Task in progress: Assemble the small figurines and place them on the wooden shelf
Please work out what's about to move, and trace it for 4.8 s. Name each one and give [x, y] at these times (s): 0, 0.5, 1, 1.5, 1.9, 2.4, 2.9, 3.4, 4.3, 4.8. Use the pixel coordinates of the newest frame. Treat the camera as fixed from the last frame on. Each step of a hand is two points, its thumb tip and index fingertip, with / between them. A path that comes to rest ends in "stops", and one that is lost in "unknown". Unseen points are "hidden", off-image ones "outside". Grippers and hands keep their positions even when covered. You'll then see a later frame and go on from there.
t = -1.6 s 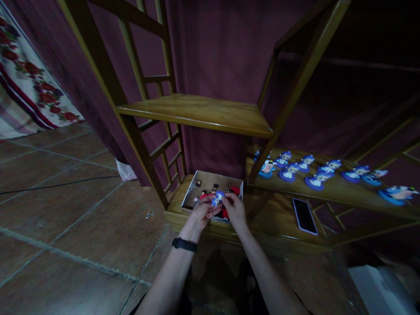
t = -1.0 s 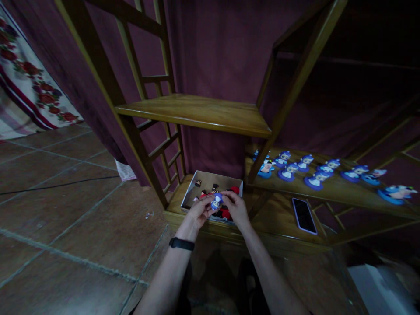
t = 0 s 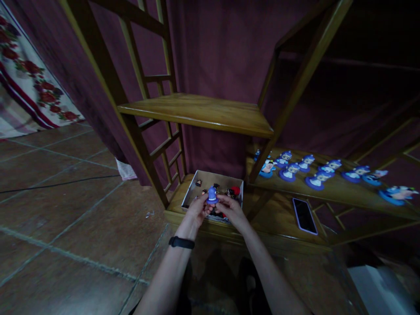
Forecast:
left hand: [210, 194]/[213, 199] [213, 192]/[215, 203] [217, 195]/[217, 195] [213, 198]/[215, 196] [218, 197]/[216, 197] [216, 199]/[214, 196] [221, 198]/[218, 196] stops
right hand: [217, 205]/[214, 197] [221, 199]/[219, 202] [223, 197]/[220, 203] [220, 200]/[218, 195] [222, 199]/[222, 193] [220, 201]/[220, 194] stops

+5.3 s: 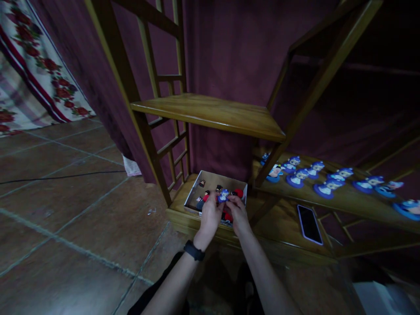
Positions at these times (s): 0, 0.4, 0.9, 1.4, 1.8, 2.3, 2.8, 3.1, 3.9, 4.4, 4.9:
purple and white figurine with round purple base: [223, 195] [228, 197] [231, 200] [233, 204] [234, 205] [226, 199] [223, 196] [222, 197] [220, 197] [222, 196] [228, 199]
left hand: [224, 203]/[223, 197] [221, 207]/[225, 204] [223, 211]/[230, 204] [225, 212]/[229, 205] [226, 213]/[230, 206] [225, 208]/[224, 202] [226, 206]/[221, 200] [224, 205]/[221, 199] [222, 201]/[220, 199] [228, 203]/[227, 196] [229, 209]/[225, 197]

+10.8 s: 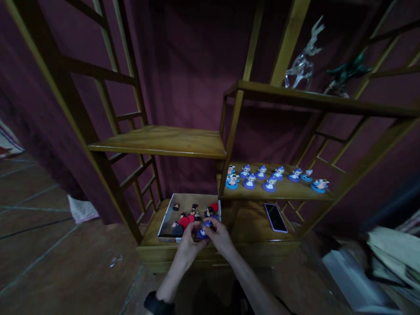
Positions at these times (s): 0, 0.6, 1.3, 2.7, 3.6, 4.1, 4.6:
purple and white figurine with round purple base: [204, 230] [286, 202] [284, 181] [285, 187] stops
left hand: [206, 238]/[201, 225] [209, 241]/[209, 234] [204, 239]/[204, 235] [173, 221]/[173, 219] [169, 218]/[169, 213] [167, 218]/[166, 214] [162, 217]/[161, 213]
right hand: [205, 228]/[203, 221] [289, 203]/[284, 193] [286, 181]/[284, 175] [210, 239]/[206, 239] [204, 222]/[200, 217] [214, 220]/[209, 213] [211, 222]/[207, 215]

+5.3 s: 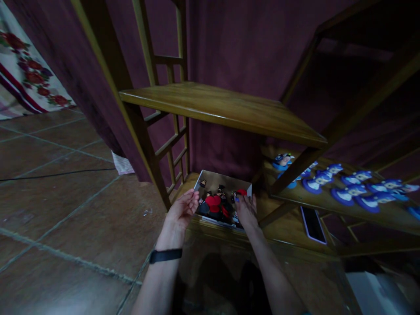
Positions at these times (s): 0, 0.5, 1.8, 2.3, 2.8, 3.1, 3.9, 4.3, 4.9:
small blue and white figurine: [237, 200] [236, 201] [225, 211] [235, 212] [238, 202] [238, 201] [230, 201] [228, 203] [225, 207]
round red base: [214, 202] [214, 202] [214, 202] [221, 203] [222, 204] [215, 200] [215, 202] [214, 201] [221, 213]
left hand: [194, 194]/[193, 190] [193, 194]/[193, 190] [221, 205]/[219, 203] [222, 208]/[220, 201] [224, 208]/[222, 204] [227, 209]/[225, 204] [226, 206]/[224, 206] [223, 207]/[221, 207] [220, 210]/[219, 211]
right hand: [238, 203]/[237, 195] [232, 202]/[231, 200] [224, 209]/[221, 208] [231, 205]/[230, 202] [241, 197]/[240, 193] [239, 199]/[237, 193] [231, 205]/[230, 194] [229, 206]/[227, 196] [227, 211]/[224, 200]

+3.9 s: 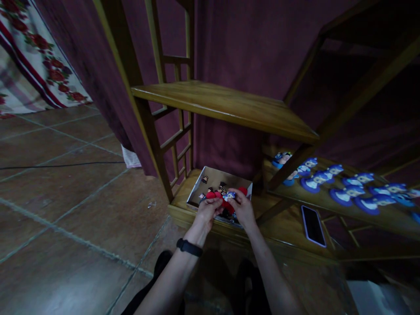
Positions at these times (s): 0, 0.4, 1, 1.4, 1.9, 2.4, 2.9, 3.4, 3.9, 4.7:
round red base: [214, 196] [214, 196] [220, 207] [220, 206] [221, 205] [222, 207] [222, 204] [222, 205] [220, 194] [216, 204]
right hand: [229, 199]/[229, 190] [228, 201]/[226, 192] [225, 205]/[223, 195] [227, 202]/[229, 189] [225, 203]/[222, 198] [226, 204]/[223, 202] [229, 201]/[226, 201] [229, 201]/[226, 201] [226, 201]/[227, 191] [226, 205]/[225, 196]

